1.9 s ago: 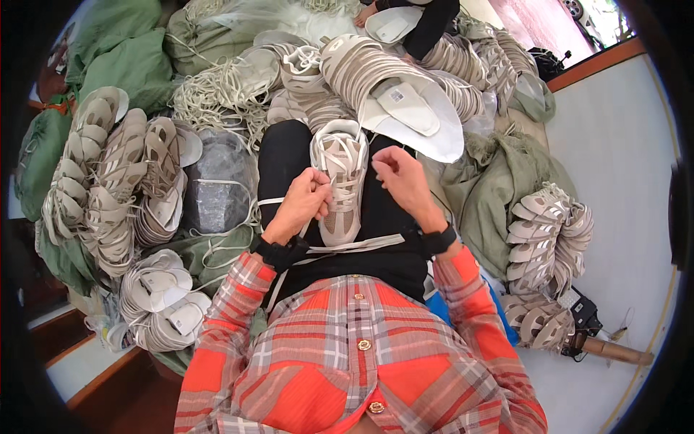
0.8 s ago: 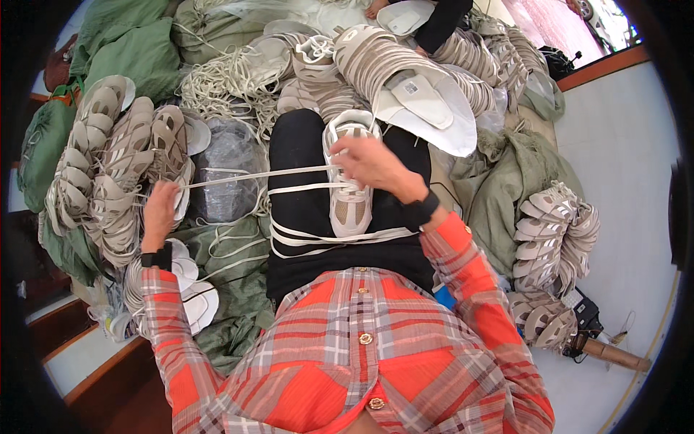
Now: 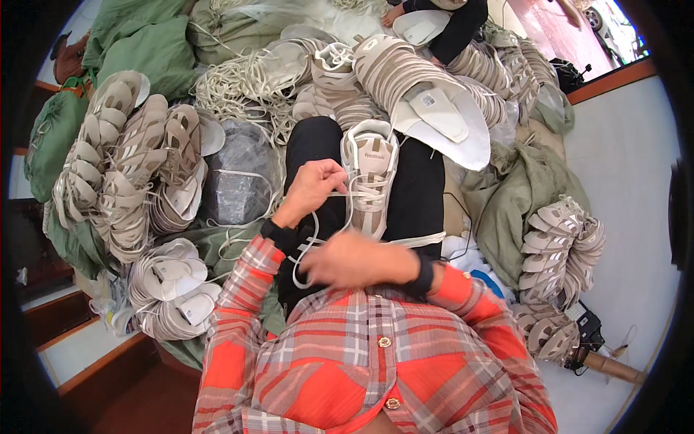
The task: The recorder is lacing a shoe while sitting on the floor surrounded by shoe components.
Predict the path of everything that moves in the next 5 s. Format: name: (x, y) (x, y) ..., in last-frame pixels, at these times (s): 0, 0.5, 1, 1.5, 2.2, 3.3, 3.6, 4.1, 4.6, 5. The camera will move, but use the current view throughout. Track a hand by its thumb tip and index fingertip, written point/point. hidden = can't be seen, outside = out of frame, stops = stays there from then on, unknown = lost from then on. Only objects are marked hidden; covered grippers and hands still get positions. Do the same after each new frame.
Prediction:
flat cream shoelace: (349, 201) (357, 197) (360, 187) (363, 173) (382, 172) (371, 174) (376, 167) (332, 155) (367, 178) (363, 183)
left hand: (344, 174)/(344, 179) (351, 172)/(344, 171) (337, 174)/(333, 178) (288, 178)/(293, 163) (378, 162)/(381, 158) (343, 142)/(346, 150) (163, 105)/(164, 101) (160, 89)/(171, 78) (346, 160)/(344, 159) (350, 158)/(344, 160)
right hand: (317, 275)/(316, 269) (367, 166)/(365, 170) (380, 157)/(381, 160) (478, 137)/(475, 138) (411, 170)/(409, 168) (401, 178)/(407, 174) (405, 186)/(405, 180) (343, 170)/(347, 167) (390, 158)/(391, 154) (366, 159)/(364, 158)

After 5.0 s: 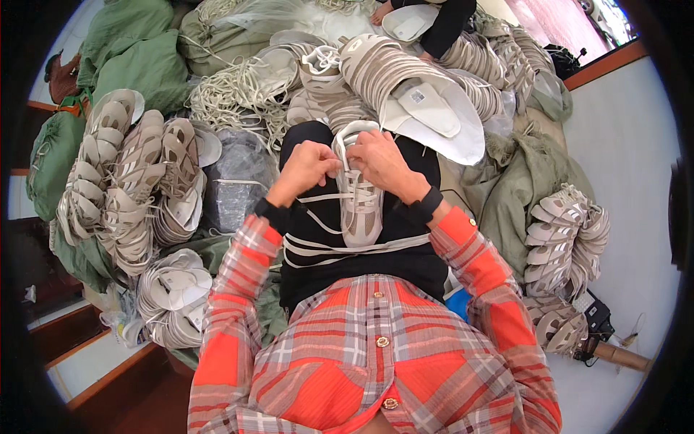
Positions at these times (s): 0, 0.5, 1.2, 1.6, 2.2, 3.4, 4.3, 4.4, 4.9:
flat cream shoelace: (356, 187) (352, 167) (358, 167) (357, 169) (358, 175) (290, 201) (269, 289) (263, 285) (351, 192)
left hand: (340, 162)/(335, 164) (255, 159)/(265, 159) (323, 161)/(321, 133) (303, 168)/(304, 160) (306, 175)/(320, 171) (265, 206)/(265, 204) (132, 219)/(138, 212) (149, 204)/(154, 196) (341, 196)/(336, 197)
right hand: (356, 162)/(354, 161) (379, 136)/(379, 140) (424, 119)/(417, 116) (431, 122)/(424, 121) (443, 134)/(437, 130) (305, 202)/(311, 205) (320, 293)/(328, 286) (312, 297)/(317, 291) (360, 206)/(358, 198)

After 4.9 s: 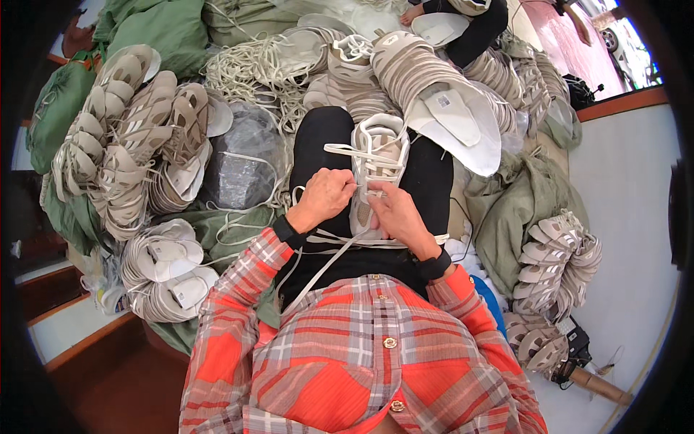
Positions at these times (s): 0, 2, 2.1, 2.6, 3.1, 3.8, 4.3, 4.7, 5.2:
flat cream shoelace: (364, 182) (384, 188) (369, 190) (388, 178) (386, 177) (376, 168) (374, 172) (362, 172) (363, 178)
left hand: (354, 185)/(348, 186) (341, 200)/(337, 197) (346, 186)/(346, 176) (377, 188)/(377, 177) (377, 185)/(385, 180) (344, 155)/(339, 153) (214, 149)/(214, 143) (44, 148)/(45, 144) (343, 172)/(342, 170)
right hand: (373, 198)/(370, 190) (608, 228)/(605, 226) (624, 241)/(620, 243) (408, 187)/(407, 183) (404, 189)/(403, 176) (391, 189)/(389, 183) (407, 215)/(417, 214) (385, 176)/(386, 171) (375, 178)/(372, 177)

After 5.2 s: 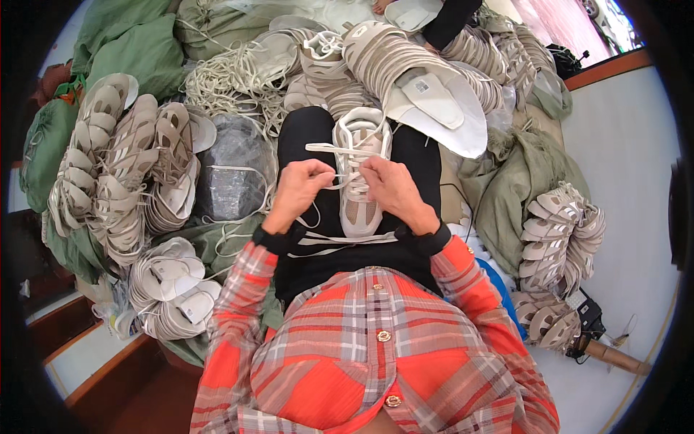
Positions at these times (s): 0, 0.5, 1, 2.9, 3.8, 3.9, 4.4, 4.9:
flat cream shoelace: (349, 176) (350, 165) (349, 163) (334, 169) (359, 164) (361, 165) (365, 160) (371, 160)
left hand: (328, 172)/(327, 170) (345, 167)/(339, 167) (340, 166)/(333, 169) (37, 167)/(41, 141) (352, 167)/(350, 169) (353, 168)/(350, 168) (360, 169)/(355, 167) (363, 172)/(364, 154)
right hand: (360, 174)/(358, 174) (359, 183)/(353, 169) (360, 166)/(360, 164) (358, 137)/(365, 130) (370, 143)/(361, 127) (371, 143)/(362, 126) (370, 144)/(362, 125) (380, 134)/(380, 117)

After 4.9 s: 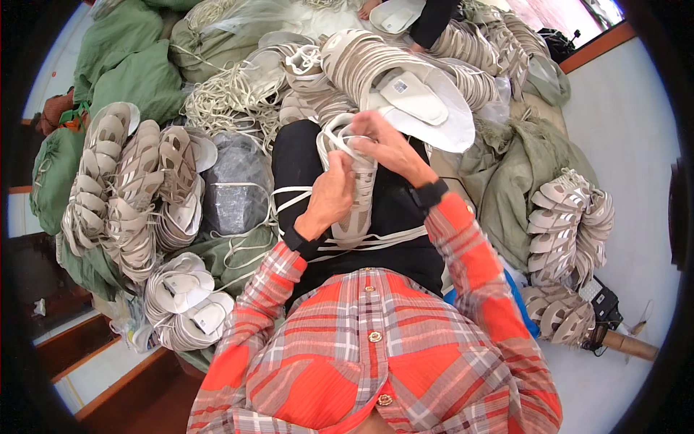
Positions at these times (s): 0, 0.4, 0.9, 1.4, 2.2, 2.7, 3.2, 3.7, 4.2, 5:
flat cream shoelace: (356, 167) (359, 172) (361, 177) (349, 178) (381, 226) (363, 181) (362, 185) (366, 168) (347, 169) (337, 173)
left hand: (349, 180)/(348, 161) (353, 174)/(345, 160) (347, 251)/(346, 244) (316, 207)/(312, 206) (412, 278)/(414, 275) (354, 181)/(355, 169) (353, 174)/(359, 173) (353, 154)/(349, 152) (174, 149)/(175, 140) (313, 174)/(317, 163)
right hand: (360, 141)/(359, 124) (368, 178)/(372, 168) (515, 192)/(518, 187) (404, 183)/(410, 192) (510, 175)/(507, 172) (377, 174)/(379, 173) (374, 182)/(376, 178) (378, 175)/(381, 172) (386, 216)/(384, 209) (351, 184)/(350, 179)

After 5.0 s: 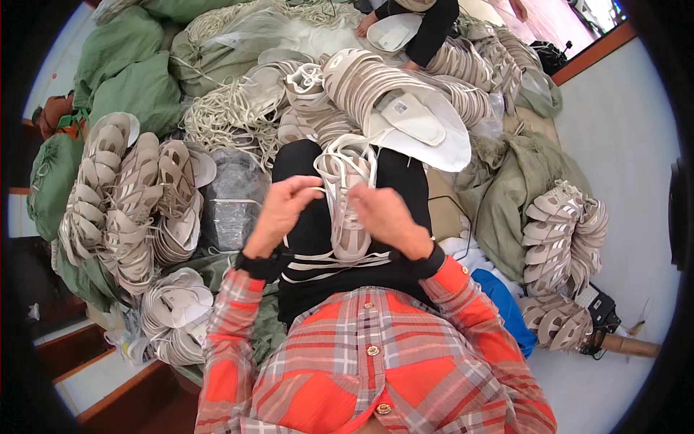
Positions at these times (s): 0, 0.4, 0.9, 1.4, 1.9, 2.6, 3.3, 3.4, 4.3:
flat cream shoelace: (340, 191) (339, 185) (340, 185) (339, 182) (340, 186) (361, 185) (370, 179) (372, 180) (361, 189)
left hand: (317, 192)/(321, 181) (324, 186)/(320, 180) (332, 187)/(330, 182) (326, 186)/(325, 170) (332, 181)/(324, 170) (321, 198)/(335, 193) (350, 176)/(355, 172) (356, 181)/(359, 177) (348, 184)/(352, 179)
right hand: (353, 202)/(353, 198) (360, 187)/(359, 183) (355, 185)/(353, 182) (353, 186)/(351, 180) (350, 185)/(347, 183) (505, 140)/(501, 135) (589, 170)/(589, 166) (584, 175)/(583, 173) (374, 179)/(376, 177)

